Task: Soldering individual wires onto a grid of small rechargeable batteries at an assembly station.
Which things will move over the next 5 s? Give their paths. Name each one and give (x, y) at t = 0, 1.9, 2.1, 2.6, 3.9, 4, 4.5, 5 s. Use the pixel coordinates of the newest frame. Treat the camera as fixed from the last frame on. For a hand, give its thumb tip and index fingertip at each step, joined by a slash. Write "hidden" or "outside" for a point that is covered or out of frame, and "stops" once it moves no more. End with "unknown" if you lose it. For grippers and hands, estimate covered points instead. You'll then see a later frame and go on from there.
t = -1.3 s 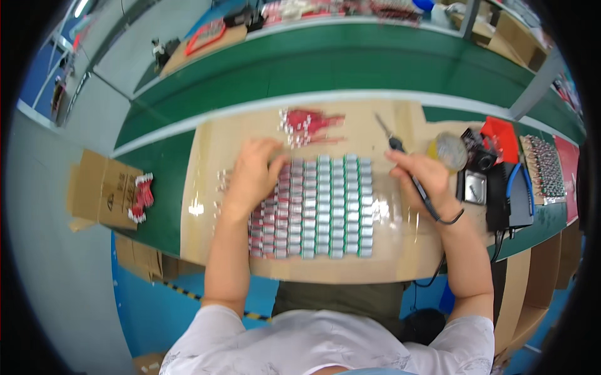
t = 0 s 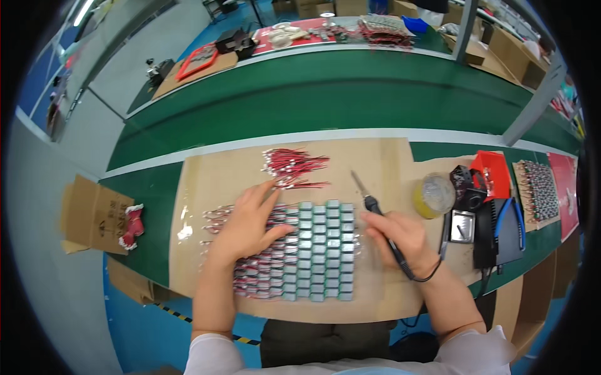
black soldering iron: (381, 223) (363, 223) (352, 215) (356, 226) (354, 241) (358, 250) (343, 247) (379, 253)
red and black connector wire: hidden hidden hidden (254, 194) (308, 261) (313, 262) (279, 252) (276, 256)
left hand: (286, 231)/(273, 194) (282, 204)/(267, 184) (272, 204)/(263, 188) (251, 192)/(253, 186) (312, 265)/(311, 255) (314, 268)/(313, 257) (284, 259)/(285, 253) (285, 258)/(280, 257)
right hand: (368, 232)/(363, 217) (355, 219)/(348, 213) (341, 216)/(332, 206) (347, 227)/(337, 216) (328, 258)/(321, 237) (327, 260)/(320, 242) (327, 256)/(316, 244) (366, 257)/(360, 240)

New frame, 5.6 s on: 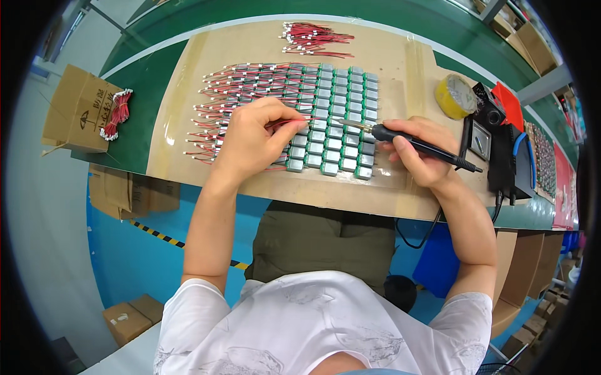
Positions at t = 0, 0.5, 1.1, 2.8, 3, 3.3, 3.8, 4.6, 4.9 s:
black soldering iron: (406, 141) (404, 122) (392, 144) (384, 147) (384, 147) (389, 145) stops
left hand: (299, 124)/(299, 119) (288, 122)/(285, 119) (293, 129)/(290, 125) (296, 128)/(291, 125) (296, 128)/(291, 125) (296, 128)/(291, 124) (296, 128)/(291, 125) (297, 128)/(296, 124) (299, 128)/(304, 115)
right hand: (397, 140)/(389, 124) (390, 119)/(384, 104) (390, 143)/(376, 129) (380, 147)/(368, 131) (383, 147)/(368, 131) (383, 145)/(372, 129) stops

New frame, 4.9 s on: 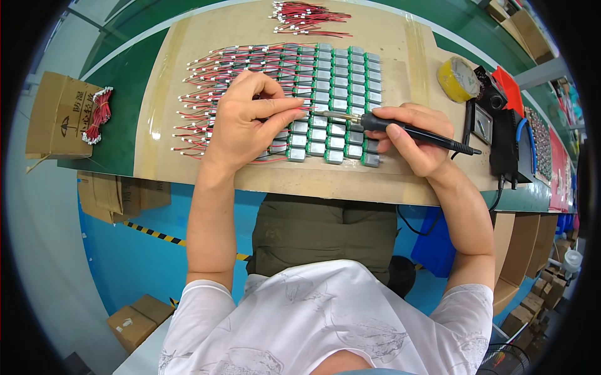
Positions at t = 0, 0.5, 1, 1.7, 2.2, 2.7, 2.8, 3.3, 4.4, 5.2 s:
black soldering iron: (394, 128) (396, 127) (393, 134) (390, 135) (394, 134) (403, 117) (409, 114) (421, 90) (450, 76) (412, 69)
left hand: (295, 114)/(301, 100) (297, 122)/(299, 113) (293, 124)/(291, 119) (290, 122)/(293, 118) (290, 122)/(293, 118) (293, 124)/(291, 121) (293, 123)/(291, 120) (293, 123)/(291, 119) (283, 39)/(284, 32) (265, 26)/(258, 26)
right hand: (390, 126)/(377, 112) (392, 127)/(379, 113) (389, 135)/(375, 119) (388, 136)/(374, 120) (392, 135)/(377, 119) (398, 116)/(386, 100) (400, 111)/(389, 95) (418, 89)/(411, 66) (418, 54)/(426, 44) (394, 55)/(396, 44)

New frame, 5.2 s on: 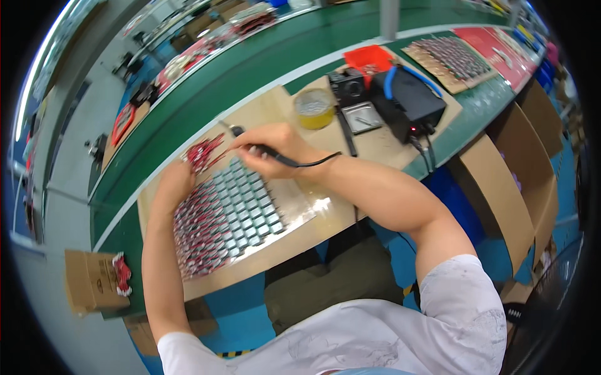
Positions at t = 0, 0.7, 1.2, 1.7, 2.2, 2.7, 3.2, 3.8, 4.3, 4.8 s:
black soldering iron: (263, 148) (267, 146) (257, 167) (254, 175) (263, 184) (283, 205) (282, 210) stops
red and black connector wire: (192, 165) (208, 202) (243, 208) (233, 201) (216, 235) (225, 240) stops
left hand: (192, 171)/(189, 172) (217, 201)/(215, 199) (242, 223)/(240, 217) (239, 201)/(241, 197) (224, 231)/(223, 228) (233, 237)/(229, 237) stops
right hand: (244, 152)/(240, 145) (252, 163)/(243, 150) (249, 189)/(236, 174) (247, 197)/(237, 183) (262, 196)/(244, 173) (282, 207)/(267, 204) stops

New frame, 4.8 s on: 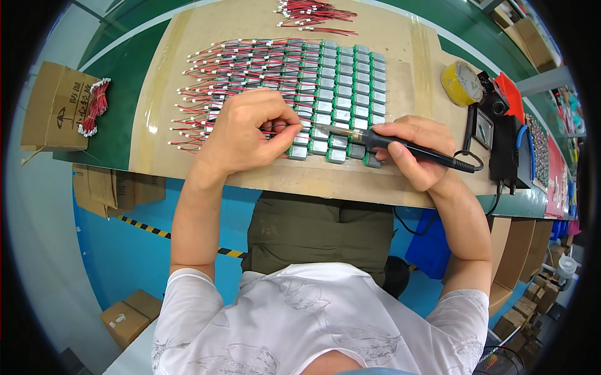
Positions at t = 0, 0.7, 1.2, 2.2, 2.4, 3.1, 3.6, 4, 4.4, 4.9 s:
left hand: (291, 127)/(287, 126) (290, 126)/(288, 125) (293, 136)/(295, 119) (300, 130)/(296, 125) (299, 121)/(295, 116) (296, 134)/(292, 131) stops

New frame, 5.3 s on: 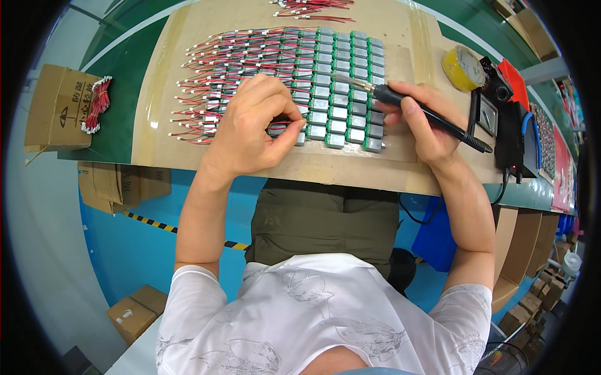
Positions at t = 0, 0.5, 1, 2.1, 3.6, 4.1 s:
black soldering iron: (409, 104) (420, 87) (430, 83) (433, 79) (425, 92) (402, 113)
red and black connector wire: hidden hidden hidden (287, 13) (366, 100) (269, 119)
left hand: (294, 123)/(290, 119) (293, 121)/(289, 118) (291, 118)/(287, 114) (276, 16)/(268, 20) (371, 110)/(372, 98) (286, 117)/(284, 114)
right hand: (402, 101)/(390, 84) (411, 81)/(402, 66) (419, 74)/(414, 57) (421, 72)/(413, 54) (396, 103)/(394, 80) (392, 120)/(383, 92)

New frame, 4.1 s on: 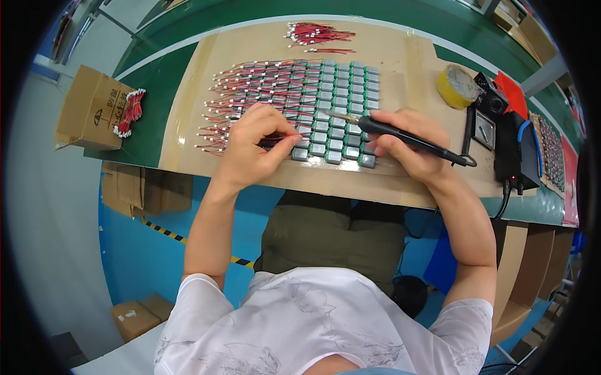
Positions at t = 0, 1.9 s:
black soldering iron: (391, 131) (380, 150)
right hand: (382, 137)/(373, 113) (375, 155)/(366, 136)

